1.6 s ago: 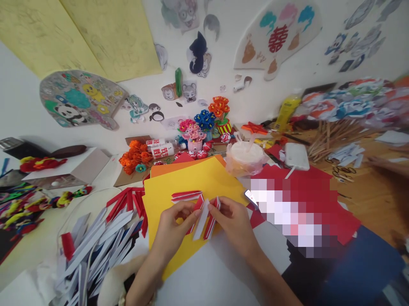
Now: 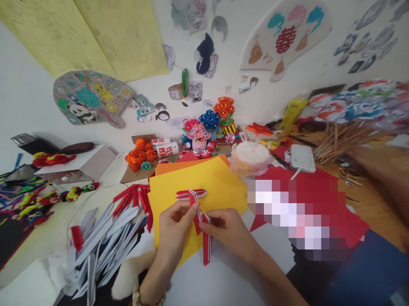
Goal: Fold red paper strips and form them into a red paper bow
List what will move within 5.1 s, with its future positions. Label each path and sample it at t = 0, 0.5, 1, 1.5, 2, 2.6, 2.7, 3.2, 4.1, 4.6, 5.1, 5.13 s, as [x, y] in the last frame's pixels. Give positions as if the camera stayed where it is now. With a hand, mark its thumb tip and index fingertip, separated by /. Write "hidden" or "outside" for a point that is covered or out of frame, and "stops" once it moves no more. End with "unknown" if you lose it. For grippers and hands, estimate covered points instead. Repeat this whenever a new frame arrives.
bundle of folded red and white paper strips: [207, 240] [208, 254] [211, 263] [212, 261] [210, 236] [208, 238] [208, 237] [208, 236] [207, 225] stops
folded red and white paper strips: [196, 212] [195, 220] [197, 224] [197, 221] [202, 209] [199, 209] [199, 208] [199, 208] hidden hidden hidden hidden
left hand: [200, 206]/[197, 210] [194, 203]/[195, 209] [197, 208]/[200, 214] [198, 205]/[204, 208] [202, 225]/[201, 189] [197, 223]/[199, 187] [197, 222]/[199, 188] [197, 221]/[202, 188] [211, 221]/[211, 218] [216, 226]/[212, 207] [213, 219]/[210, 219] [212, 219]/[210, 219]
right hand: [198, 224]/[210, 237] [198, 232]/[208, 245] [201, 235]/[203, 247] [202, 235]/[203, 243] [204, 219]/[213, 230] [203, 221]/[212, 232] [203, 221]/[212, 233] [202, 218]/[211, 231] [212, 204]/[212, 214] [206, 216]/[205, 214] [215, 207]/[211, 222] [215, 208]/[211, 223]

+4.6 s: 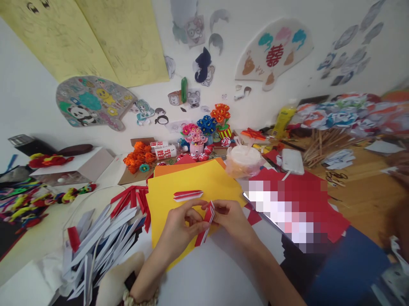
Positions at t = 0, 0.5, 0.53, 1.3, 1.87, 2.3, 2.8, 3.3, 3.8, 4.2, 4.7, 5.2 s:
bundle of folded red and white paper strips: [206, 224] [203, 222] [203, 222] [203, 226] [201, 224] [206, 218] [206, 214] [211, 211] [214, 211] [215, 212] [214, 211] [217, 205]
folded red and white paper strips: [188, 196] [188, 196] [188, 196] [188, 196] [188, 196] [188, 196] [188, 196] [188, 196] [188, 196] [193, 192] [193, 190] [219, 202]
left hand: [211, 223]/[208, 206] [209, 217]/[206, 217] [208, 216]/[206, 217] [212, 228]/[206, 222] [207, 218]/[203, 220] [209, 222]/[205, 235] [209, 218]/[208, 232] [209, 219]/[210, 224] [193, 198]/[192, 188] [190, 194]/[193, 193] [190, 192]/[190, 195] [215, 205]/[215, 212]
right hand: [203, 213]/[202, 212] [211, 204]/[207, 220] [211, 204]/[207, 220] [208, 212]/[203, 220] [199, 214]/[202, 218] [208, 205]/[205, 210] [204, 207]/[205, 212] [213, 199]/[216, 209] [215, 199]/[220, 210] [214, 200]/[219, 211] [213, 199]/[216, 209] [217, 200]/[216, 203]

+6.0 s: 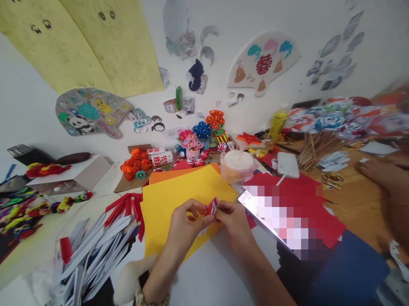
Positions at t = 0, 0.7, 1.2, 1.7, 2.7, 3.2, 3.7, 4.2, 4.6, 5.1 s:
left hand: [215, 215]/[206, 215] [215, 217]/[208, 225] [212, 217]/[210, 233] [212, 213]/[212, 233] [200, 214]/[205, 211] [209, 214]/[211, 214] [208, 215]/[210, 225] [207, 215]/[212, 225] [207, 218]/[212, 229] [205, 216]/[206, 217]
right hand: [211, 212]/[209, 211] [216, 206]/[207, 215] [208, 213]/[205, 214] [210, 208]/[206, 213] [203, 206]/[202, 203] [208, 205]/[209, 214] [202, 210]/[205, 215] [210, 205]/[205, 205] [207, 208]/[206, 216] [207, 209]/[206, 205]

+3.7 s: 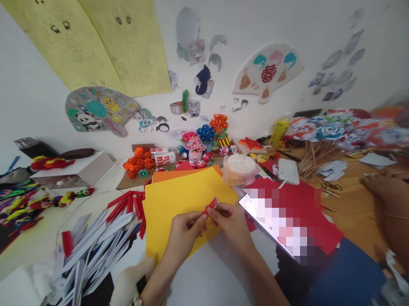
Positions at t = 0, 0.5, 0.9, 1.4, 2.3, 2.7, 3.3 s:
left hand: [210, 215]/[211, 225] [209, 215]/[214, 225] [210, 218]/[214, 229] [207, 216]/[209, 217] [204, 220]/[209, 214] [206, 214]/[208, 219] [204, 215]/[207, 217]
right hand: [205, 210]/[207, 216] [214, 205]/[207, 206] [211, 208]/[208, 216] [210, 209]/[209, 206] [211, 207]/[207, 208] [211, 210]/[207, 206] [210, 209]/[204, 205]

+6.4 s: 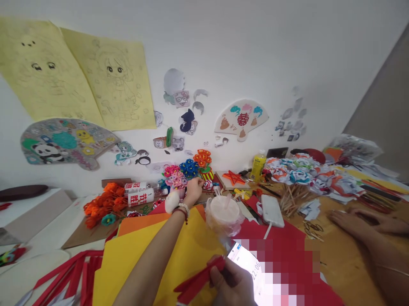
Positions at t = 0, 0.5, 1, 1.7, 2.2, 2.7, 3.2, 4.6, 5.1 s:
bundle of folded red and white paper strips: [200, 280] [196, 290] [203, 284] [217, 271] [216, 272] [217, 272] [217, 271] outside outside
thin dark red tie: hidden [185, 248] [177, 286] [181, 269] [183, 291] [183, 277] [187, 283] outside outside
left hand: [206, 181]/[203, 179] [195, 244]/[191, 245] [186, 292]/[179, 291] [176, 273]/[178, 273] [178, 274]/[179, 277] [188, 283]/[182, 265] [192, 289]/[186, 283] outside/[186, 290] outside/[192, 301]
right hand: [212, 266]/[207, 271] [206, 277]/[205, 277] [216, 272]/[211, 269] [225, 261]/[219, 260] [224, 262]/[219, 262] [225, 262]/[220, 261] [225, 261]/[221, 259] outside outside

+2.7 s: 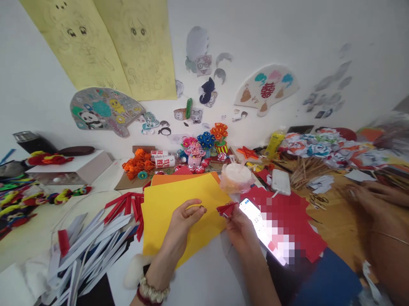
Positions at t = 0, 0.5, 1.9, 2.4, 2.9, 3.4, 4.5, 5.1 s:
bundle of folded red and white paper strips: [226, 210] [226, 210] [210, 252] [224, 242] [226, 237] [229, 234] [207, 211] [188, 203]
thin dark red tie: [202, 208] [205, 211] [206, 227] [210, 226] [207, 232] [208, 234] [190, 214] [183, 216]
left hand: [206, 210]/[201, 203] [209, 214]/[204, 212] [207, 229]/[205, 215] [209, 223]/[208, 221] [208, 235]/[206, 234] [209, 236]/[207, 230] [191, 215]/[195, 213] [184, 215]/[184, 204]
right hand: [233, 204]/[229, 204] [233, 204]/[230, 204] [217, 233]/[211, 240] [214, 233]/[219, 229] [216, 234]/[219, 226] [219, 219]/[220, 224] [212, 202]/[213, 205] [197, 195]/[197, 196]

